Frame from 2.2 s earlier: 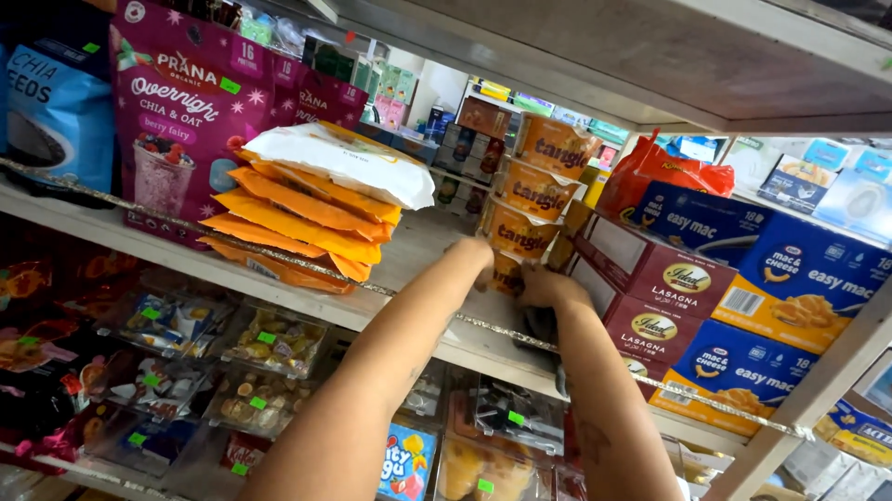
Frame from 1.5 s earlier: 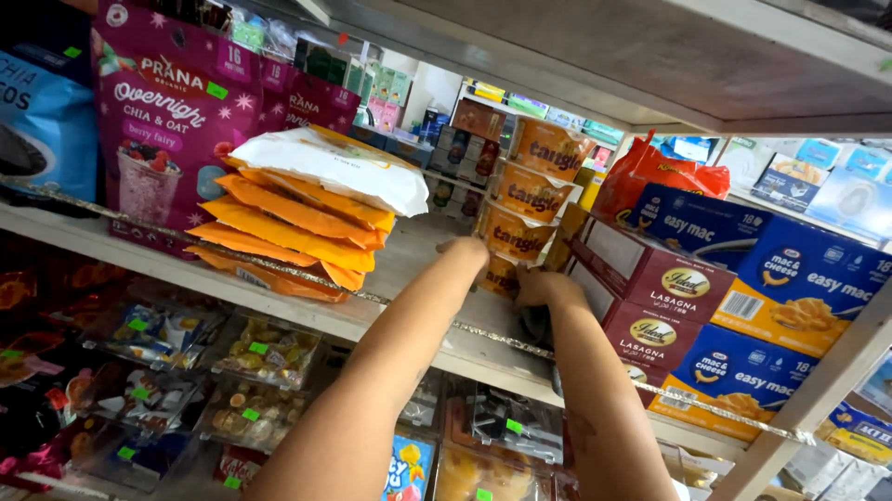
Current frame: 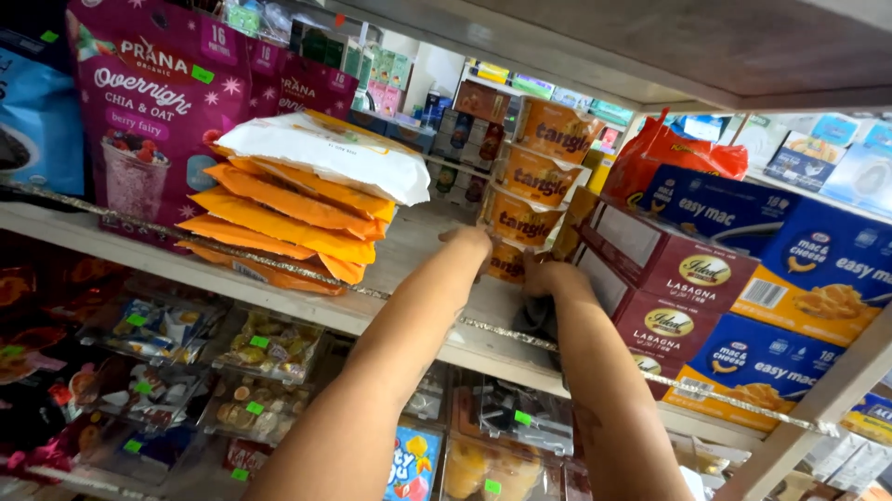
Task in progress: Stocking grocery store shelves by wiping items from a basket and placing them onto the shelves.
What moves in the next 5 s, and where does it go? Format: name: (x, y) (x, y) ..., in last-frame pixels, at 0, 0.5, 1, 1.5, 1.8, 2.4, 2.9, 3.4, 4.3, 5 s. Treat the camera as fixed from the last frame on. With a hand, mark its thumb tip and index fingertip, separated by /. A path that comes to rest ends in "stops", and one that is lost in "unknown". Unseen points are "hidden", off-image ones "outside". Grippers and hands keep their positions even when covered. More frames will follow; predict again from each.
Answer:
dark grey wiping cloth: (538, 317) (603, 347) outside outside outside outside outside outside outside outside
left hand: (483, 238)/(485, 239) (567, 288)/(608, 250) outside outside outside outside outside outside outside outside
right hand: (526, 250)/(550, 256) (583, 307)/(586, 275) outside outside outside outside outside outside outside outside

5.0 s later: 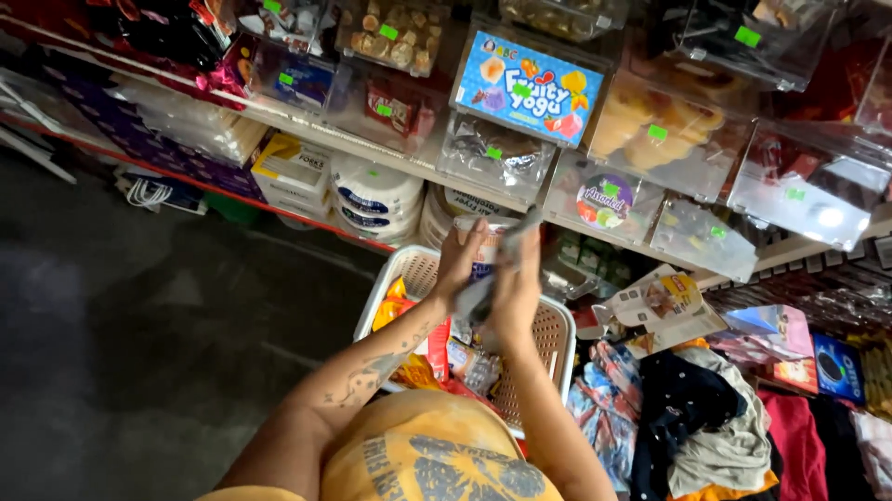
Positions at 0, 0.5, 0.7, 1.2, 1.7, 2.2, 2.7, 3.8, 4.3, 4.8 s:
dark grey wiping cloth: (499, 267) (507, 248) (527, 257) (547, 249) (514, 231) (508, 275) (510, 264) (509, 266) (525, 245) (503, 255)
white seafood noodle cup: (485, 250) (494, 257) (504, 256) (512, 262) (505, 240) (497, 235) (488, 230) (491, 249) (480, 240) (486, 232)
left hand: (493, 212)/(473, 218) (522, 282)/(509, 228) (514, 283)/(510, 224) (518, 234)/(510, 218) (496, 205)/(509, 216) (525, 280)/(519, 221) (508, 226)/(502, 215) (502, 269)/(507, 226) (501, 217)/(478, 220) (484, 219)/(501, 223)
right hand: (502, 254)/(511, 233) (505, 253)/(508, 225) (520, 242)/(523, 240) (558, 236)/(556, 214) (489, 260)/(488, 231) (502, 244)/(503, 209) (522, 243)/(540, 215) (520, 244)/(525, 225) (543, 236)/(574, 211) (507, 244)/(539, 219)

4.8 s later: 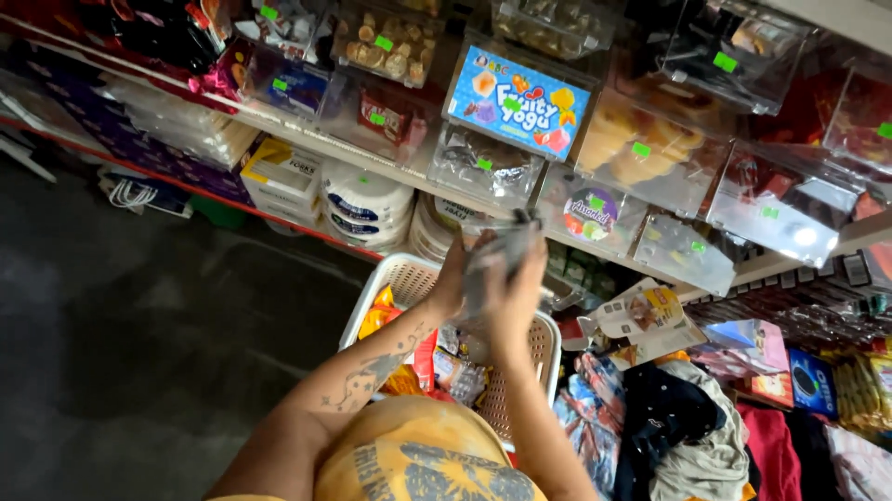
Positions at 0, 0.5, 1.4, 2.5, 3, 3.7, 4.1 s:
dark grey wiping cloth: (495, 267) (501, 260) (493, 260) (523, 269) (504, 262) (539, 270) (539, 271)
white seafood noodle cup: (479, 244) (487, 238) (470, 282) (505, 241) (496, 235) (501, 251) (496, 248)
left hand: (476, 231)/(493, 236) (505, 233)/(490, 213) (458, 224)/(485, 243) (497, 218)/(486, 210) (474, 199)/(492, 210) (486, 213)/(494, 209) (464, 185)/(474, 187)
right hand: (499, 256)/(530, 233) (485, 260)/(538, 235) (505, 254)/(515, 238) (519, 260)/(551, 245) (507, 258)/(533, 239) (534, 259)/(547, 240) (531, 246)/(532, 233)

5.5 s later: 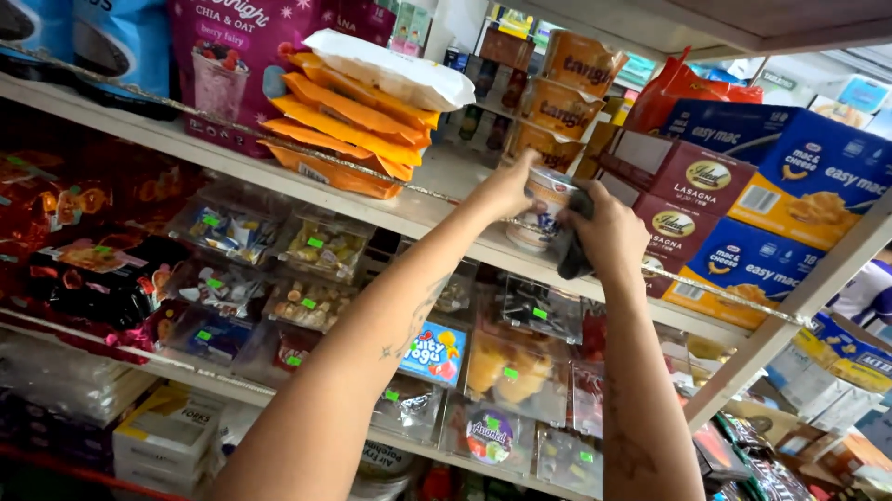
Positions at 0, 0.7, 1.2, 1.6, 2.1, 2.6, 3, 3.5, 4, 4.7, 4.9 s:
dark grey wiping cloth: (574, 234) (572, 248) (571, 242) (561, 249) (561, 252) (556, 253) (559, 263) (557, 277) outside outside outside
left hand: (547, 207)/(538, 159) (518, 189)/(530, 160) (514, 181)/(527, 170) (514, 183)/(530, 169) (516, 182)/(533, 169) (517, 195)/(536, 162) (514, 196)/(542, 179) (522, 214)/(543, 198) (467, 478)/(488, 460) outside outside
right hand: (561, 217)/(576, 187) (556, 231)/(561, 199) (542, 235)/(560, 186) (542, 239)/(560, 182) (539, 243)/(561, 184) (543, 235)/(567, 182) (544, 239)/(562, 186) (549, 251)/(565, 211) outside outside outside

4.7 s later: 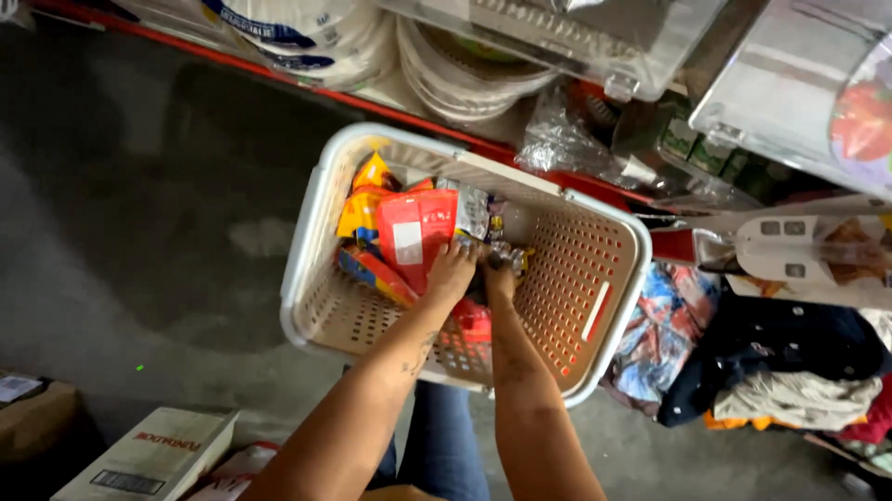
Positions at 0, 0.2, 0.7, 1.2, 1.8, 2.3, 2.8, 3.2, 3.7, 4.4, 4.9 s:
dark grey wiping cloth: (488, 267) (485, 279) (492, 284) (586, 290) (615, 196) (494, 244) (514, 220) (542, 253) (583, 251) (488, 270) (524, 260)
white seafood noodle cup: (474, 262) (476, 257) (484, 257) (565, 348) hidden hidden hidden hidden outside hidden hidden
left hand: (468, 258)/(475, 246) (470, 254)/(476, 244) (464, 273)/(487, 248) (506, 294)/(514, 217) (502, 250)/(454, 122) (447, 159)/(402, 74) (492, 220)/(489, 113) (466, 170)/(488, 121) (528, 187)/(521, 106) (525, 215)/(517, 144) (546, 208)/(525, 135)
right hand: (482, 257)/(496, 259) (489, 252)/(490, 259) (471, 269)/(493, 251) (591, 250)/(614, 242) (694, 141)/(734, 109) (532, 184)/(550, 145) (583, 176)/(611, 152) (538, 192)/(548, 166) (630, 191)/(615, 160) (516, 256)/(607, 215) (505, 249)/(643, 208)

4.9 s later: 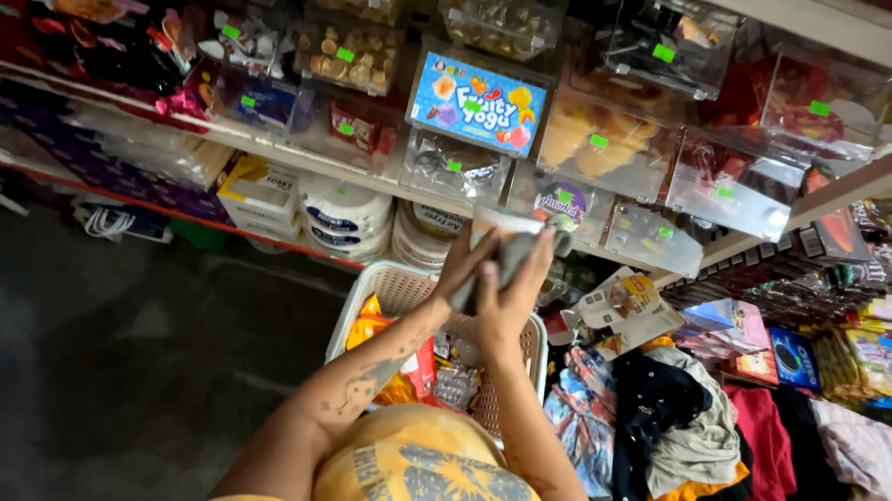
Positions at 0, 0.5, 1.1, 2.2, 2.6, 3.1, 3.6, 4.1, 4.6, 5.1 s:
dark grey wiping cloth: (505, 264) (512, 270) (528, 287) (701, 234) outside outside outside outside outside outside
white seafood noodle cup: (502, 237) (509, 233) (501, 230) (772, 154) hidden outside outside outside outside outside
left hand: (510, 233)/(493, 217) (522, 235)/(500, 208) (509, 257)/(495, 202) (687, 240)/(718, 44) unknown
right hand: (495, 258)/(553, 231) (495, 265)/(552, 239) (538, 282)/(548, 260) (660, 231)/(708, 192) unknown

